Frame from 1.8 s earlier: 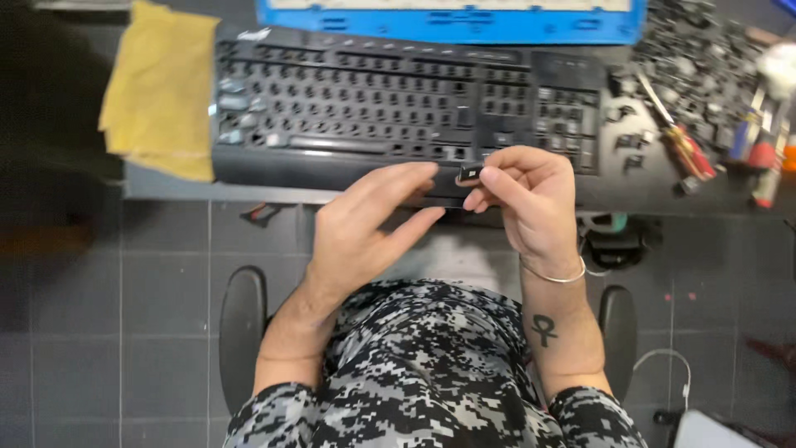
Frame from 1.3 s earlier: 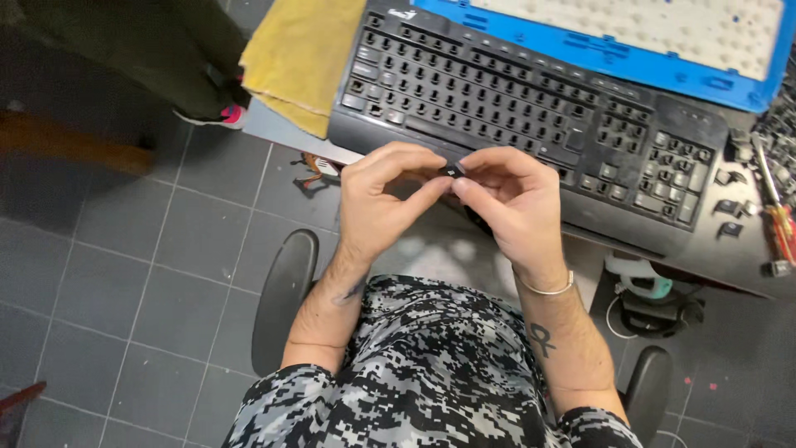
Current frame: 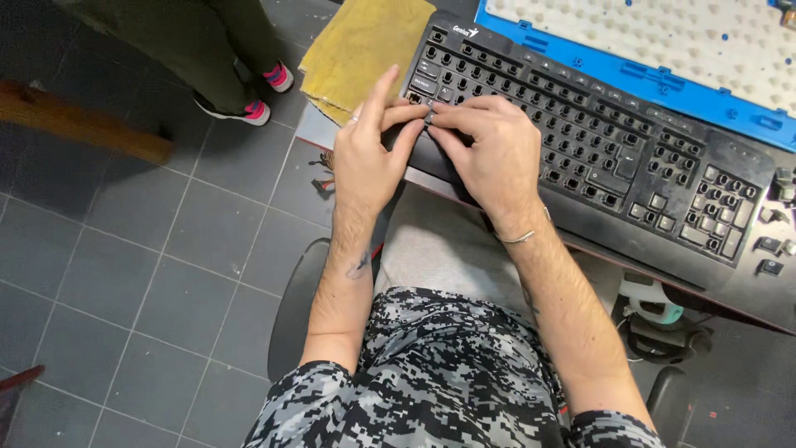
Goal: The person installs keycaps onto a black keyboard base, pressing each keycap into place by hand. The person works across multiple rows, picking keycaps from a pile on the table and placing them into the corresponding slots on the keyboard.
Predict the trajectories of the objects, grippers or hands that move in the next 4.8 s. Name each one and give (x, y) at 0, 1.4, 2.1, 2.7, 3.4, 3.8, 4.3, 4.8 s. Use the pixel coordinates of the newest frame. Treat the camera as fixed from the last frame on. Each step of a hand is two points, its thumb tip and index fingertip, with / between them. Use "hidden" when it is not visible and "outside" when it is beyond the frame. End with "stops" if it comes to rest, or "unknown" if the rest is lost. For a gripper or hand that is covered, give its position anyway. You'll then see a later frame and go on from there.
left hand: (420, 117)/(394, 66) (430, 124)/(418, 81) (429, 117)/(421, 94) (426, 117)/(417, 82) (427, 120)/(422, 86) (430, 120)/(422, 82) (432, 120)/(433, 100) (400, 106)/(409, 82)
right hand: (434, 123)/(435, 119) (443, 129)/(439, 121) (442, 128)/(441, 120) (442, 126)/(442, 119) (441, 131)/(438, 124) (438, 133)/(436, 127) (435, 135)/(435, 127) (451, 153)/(451, 152)

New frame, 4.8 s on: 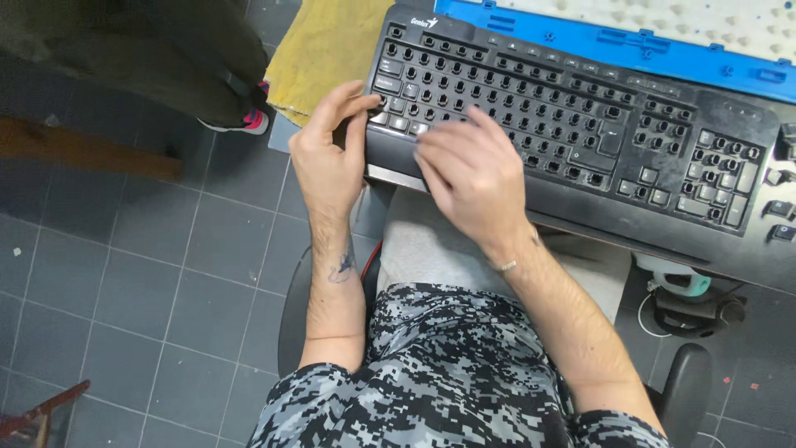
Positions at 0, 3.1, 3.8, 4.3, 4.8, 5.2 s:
black keycap: hidden outside outside outside (712, 207) (651, 198)
right hand: (415, 152)/(415, 150) outside outside outside (691, 204)/(729, 208) (627, 206)/(654, 187)

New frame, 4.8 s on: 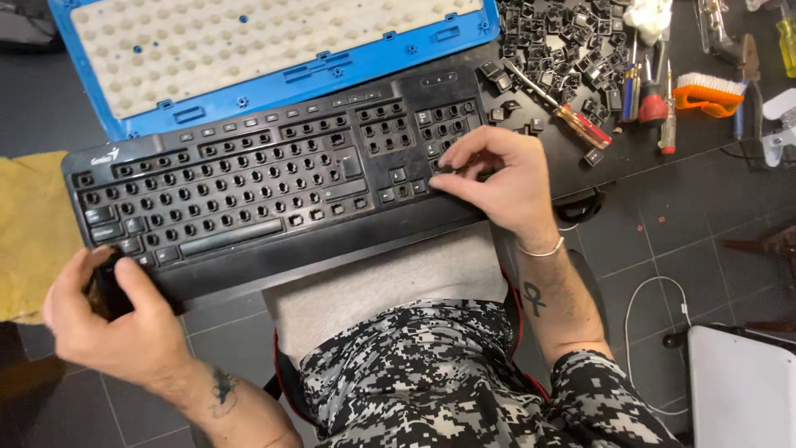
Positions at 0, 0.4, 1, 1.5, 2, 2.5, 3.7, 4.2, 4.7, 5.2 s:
black keycap: (444, 171) (383, 197) (382, 194) (385, 191) (398, 138) (373, 142) stops
left hand: (121, 262)/(103, 249) (368, 211)/(367, 196) (374, 205)/(368, 183) (373, 199)/(363, 168) (363, 187)/(351, 148) (362, 186)/(346, 138) (371, 185)/(344, 141) (372, 187)/(347, 142) (368, 187)/(356, 148) (364, 193)/(362, 150)
right hand: (431, 175)/(454, 166) (381, 208)/(390, 181) (393, 203)/(395, 181) (389, 201)/(391, 176) (403, 142)/(393, 126) (376, 145)/(370, 132) (375, 140)/(371, 134) stops

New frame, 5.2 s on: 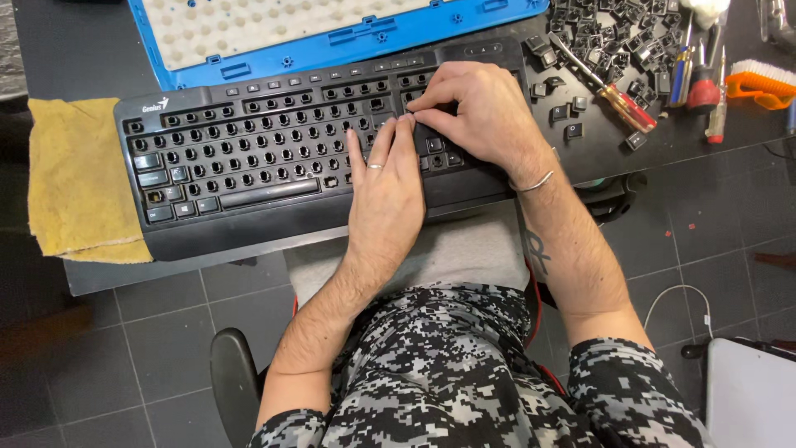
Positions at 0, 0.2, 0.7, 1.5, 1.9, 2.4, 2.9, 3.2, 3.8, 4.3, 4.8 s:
black keycap: hidden hidden hidden hidden hidden hidden hidden hidden outside outside (644, 7)
left hand: (401, 165)/(403, 121) (409, 161)/(395, 116) (407, 160)/(387, 118) (408, 157)/(384, 113) (406, 157)/(384, 113) (405, 156)/(386, 114) (405, 157)/(386, 115) (402, 158)/(387, 117) (398, 158)/(389, 117) stops
right hand: (414, 111)/(411, 108) (427, 99)/(423, 95) (653, 80)/(649, 73) (662, 59)/(657, 42) (644, 58)/(642, 37) (605, 37)/(590, 17) (613, 25)/(604, 10) (630, 17)/(605, 13) (614, 9)/outside outside (648, 18)/outside

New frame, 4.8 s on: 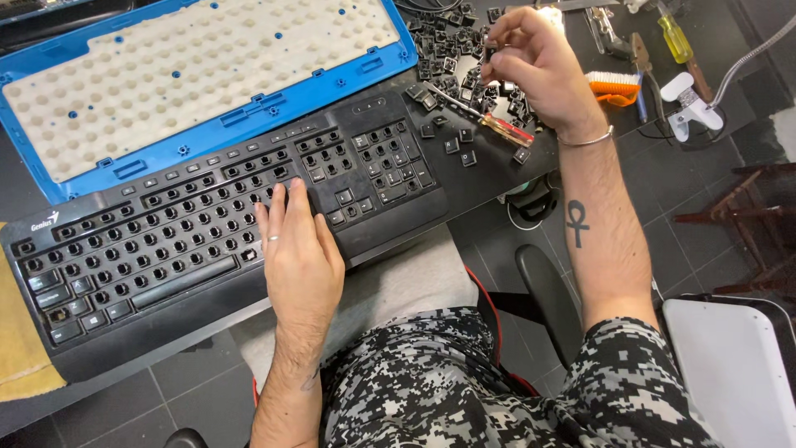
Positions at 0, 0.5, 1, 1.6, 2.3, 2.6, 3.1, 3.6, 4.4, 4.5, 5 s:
black keycap: hidden hidden hidden hidden hidden hidden hidden hidden (485, 43) (494, 34) (382, 151)
left hand: (315, 218)/(299, 184) (323, 216)/(302, 183) (326, 214)/(305, 182) (327, 216)/(307, 183) (329, 217)/(303, 186) (333, 218)/(299, 186) (333, 217)/(303, 184) (324, 217)/(299, 183) stops
right hand: (495, 61)/(489, 42) (474, 72)/(469, 56) (468, 84)/(469, 83) (491, 65)/(496, 56) (530, 10)/(532, 15) (494, 15)/(489, 12) (482, 24)/(484, 28) unknown

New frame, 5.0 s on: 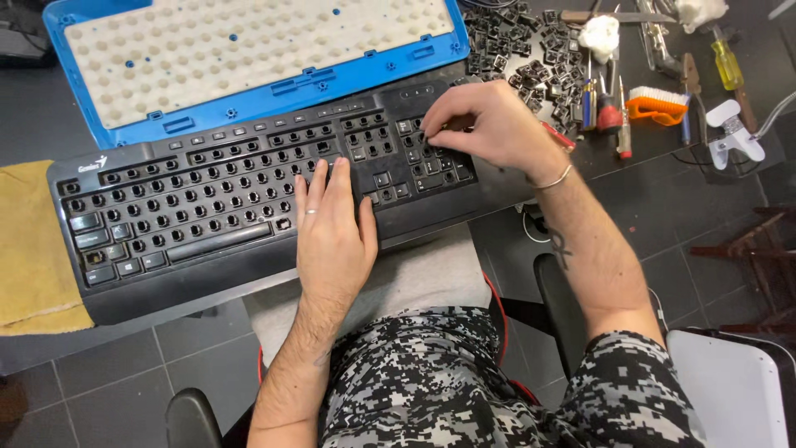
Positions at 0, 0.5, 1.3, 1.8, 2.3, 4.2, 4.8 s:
left hand: (363, 200)/(345, 163) (368, 200)/(348, 162) (369, 198)/(349, 161) (414, 184)/(422, 144) (415, 183)/(421, 144) (425, 186)/(425, 150) (421, 188)/(423, 152)

